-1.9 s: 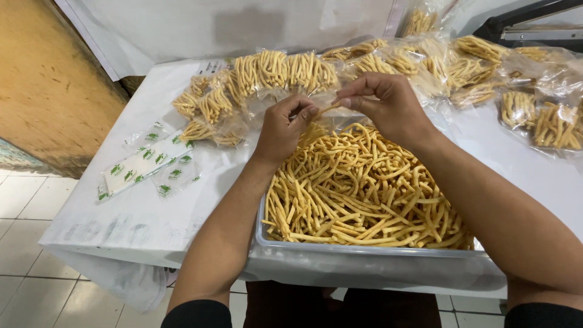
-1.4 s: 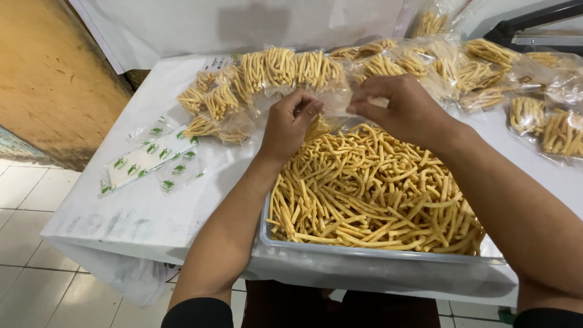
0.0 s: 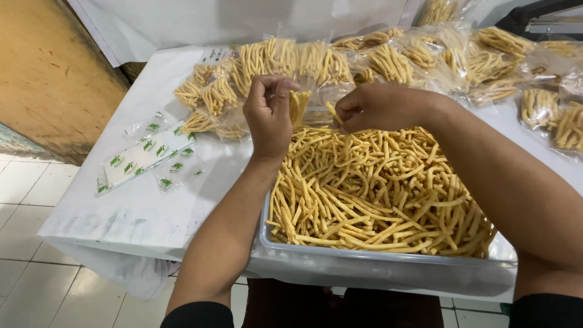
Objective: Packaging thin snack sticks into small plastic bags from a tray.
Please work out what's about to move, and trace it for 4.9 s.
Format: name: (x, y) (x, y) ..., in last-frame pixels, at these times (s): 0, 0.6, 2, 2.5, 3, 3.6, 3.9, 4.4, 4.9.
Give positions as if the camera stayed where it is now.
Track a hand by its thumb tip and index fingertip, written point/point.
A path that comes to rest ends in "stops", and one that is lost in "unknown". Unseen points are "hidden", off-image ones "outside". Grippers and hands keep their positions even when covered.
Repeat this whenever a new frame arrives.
clear plastic bag of snack sticks: (299, 98) (326, 112) (325, 118) (322, 111) stops
thin yellow snack stick: (335, 115) (421, 20) hidden hidden hidden hidden hidden hidden hidden
thin yellow snack stick: hidden hidden hidden hidden hidden (374, 62) (348, 84) (331, 103) hidden
left hand: (284, 76)/(286, 85) (324, 96)/(322, 100) (325, 92)/(326, 100) (314, 89)/(311, 94) (313, 87)/(313, 91) (323, 97)/(321, 97) (325, 98)/(323, 100) (322, 92)/(322, 97) (311, 86)/(312, 95)
right hand: (349, 128)/(349, 131) (413, 13)/(429, 8) (334, 107)/(335, 112) (345, 149)/(346, 150) (343, 144)/(340, 143) (371, 54)/(382, 53) (362, 65)/(369, 63) (342, 97)/(338, 93) (385, 46)/(387, 65)

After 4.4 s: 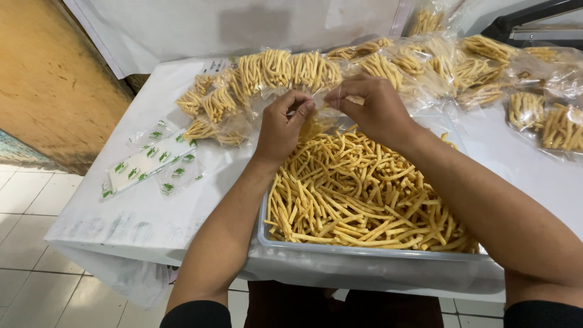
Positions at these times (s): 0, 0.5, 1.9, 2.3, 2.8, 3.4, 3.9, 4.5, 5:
thin yellow snack stick: hidden hidden hidden hidden hidden (363, 64) (325, 105) hidden hidden
left hand: (313, 100)/(313, 104) (303, 94)/(304, 103) (305, 96)/(301, 102) (307, 95)/(302, 101) (307, 94)/(303, 101) (311, 103)/(307, 105) (315, 106)/(312, 109) (312, 100)/(312, 107) (329, 138)/(322, 126)
right hand: (331, 104)/(327, 100) (368, 57)/(371, 73) (330, 156)/(327, 152) (314, 172)/(305, 172) (318, 177)/(307, 175) (371, 52)/(386, 37) (338, 86)/(349, 83) (318, 129)/(315, 124) (354, 75)/(359, 68)

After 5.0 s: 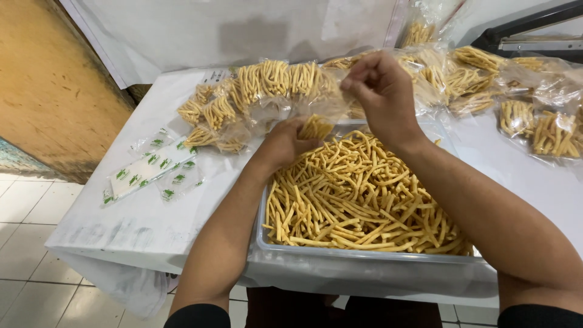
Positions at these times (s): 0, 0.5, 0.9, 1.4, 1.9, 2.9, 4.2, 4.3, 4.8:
clear plastic bag of snack sticks: (319, 120) (307, 110) (306, 110) (314, 117) (317, 122) (301, 109) (311, 117) (313, 119) (315, 129)
thin yellow snack stick: hidden hidden hidden (375, 61) (325, 110) hidden hidden hidden hidden
thin yellow snack stick: hidden hidden hidden hidden hidden hidden (365, 74) (341, 88) (312, 122)
left hand: (325, 144)/(318, 132) (318, 131)/(308, 114) (319, 132)/(312, 123) (317, 135)/(312, 119) (322, 142)/(318, 123) (309, 124)/(302, 122) (318, 136)/(310, 131) (320, 137)/(314, 127) (323, 149)/(319, 132)
right hand: (348, 83)/(353, 76) (315, 160)/(305, 158) (314, 147)/(303, 133) (376, 52)/(398, 34) (333, 97)/(345, 89) (323, 150)/(320, 150) (384, 57)/(379, 62) (361, 73)/(362, 72) (328, 114)/(327, 109)

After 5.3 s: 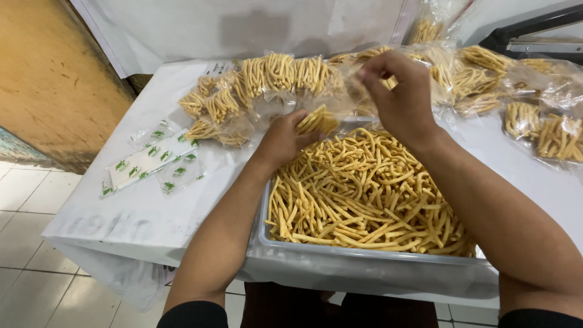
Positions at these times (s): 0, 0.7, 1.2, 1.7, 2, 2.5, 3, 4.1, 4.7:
clear plastic bag of snack sticks: (322, 116) (307, 102) (305, 101) (303, 100) (317, 109) (325, 116) (327, 123) (319, 126) (318, 122)
thin yellow snack stick: hidden hidden hidden (324, 124) (387, 48) (375, 68) (333, 101) hidden hidden
left hand: (326, 143)/(319, 128) (318, 119)/(310, 112) (317, 116)/(308, 110) (314, 114)/(304, 108) (327, 128)/(317, 105) (329, 136)/(323, 117) (334, 146)/(330, 129) (330, 147)/(324, 136) (325, 142)/(321, 140)
right hand: (356, 76)/(360, 75) (322, 150)/(313, 145) (311, 146)/(311, 142) (337, 128)/(338, 123) (418, 40)/(411, 39) (394, 62)/(393, 59) (348, 94)/(350, 93) (321, 122)/(327, 119) (360, 77)/(372, 69)

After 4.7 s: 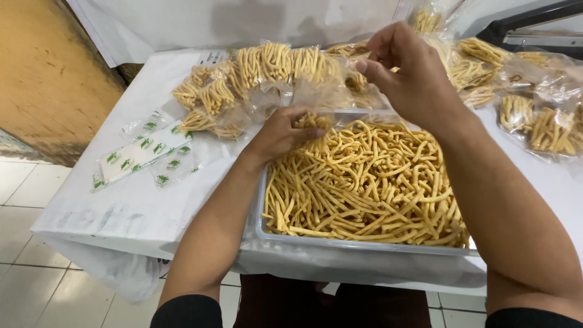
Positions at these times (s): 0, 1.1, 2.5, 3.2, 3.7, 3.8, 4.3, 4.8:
clear plastic bag of snack sticks: (315, 113) (315, 107) (320, 113) (323, 118) (320, 124) (320, 122) (319, 116) (307, 107)
thin yellow snack stick: hidden hidden (417, 45) (330, 100) (316, 119) (315, 120) hidden hidden
left hand: (323, 133)/(318, 132) (322, 124)/(322, 104) (322, 132)/(317, 105) (329, 137)/(326, 118) (324, 146)/(324, 134) (323, 146)/(324, 131) (321, 135)/(322, 121) (319, 126)/(312, 113)
right hand: (359, 67)/(372, 58) (332, 197)/(327, 188) (471, 25)/(491, 19) (351, 83)/(364, 79) (328, 114)/(329, 104) (333, 115)/(336, 104) (346, 97)/(356, 96) (322, 194)/(334, 194)

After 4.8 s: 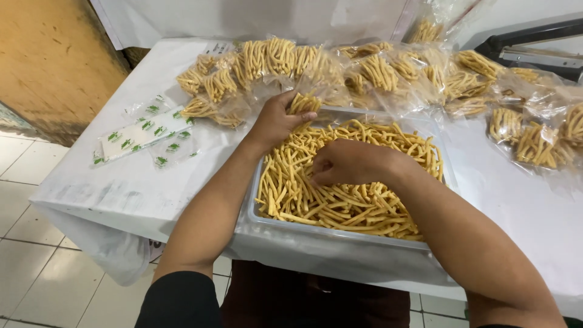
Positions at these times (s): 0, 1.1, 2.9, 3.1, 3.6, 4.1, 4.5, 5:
clear plastic bag of snack sticks: (308, 98) (322, 111) (315, 104) (316, 104) (311, 108) (308, 97) stops
thin yellow snack stick: hidden hidden (367, 43) (320, 85) (305, 108) hidden hidden hidden
left hand: (318, 117)/(312, 105) (329, 127)/(324, 109) (325, 120)/(320, 106) (325, 120)/(323, 108) (322, 125)/(317, 119) (320, 110)/(318, 97) (318, 116)/(315, 102) (319, 116)/(318, 106)
right hand: (315, 181)/(327, 183) (365, 77)/(365, 70) (383, 24)/(382, 22) (343, 64)/(348, 62) (322, 95)/(319, 100) (314, 156)/(308, 155) (290, 176)/(290, 173) (390, 26)/(407, 17)

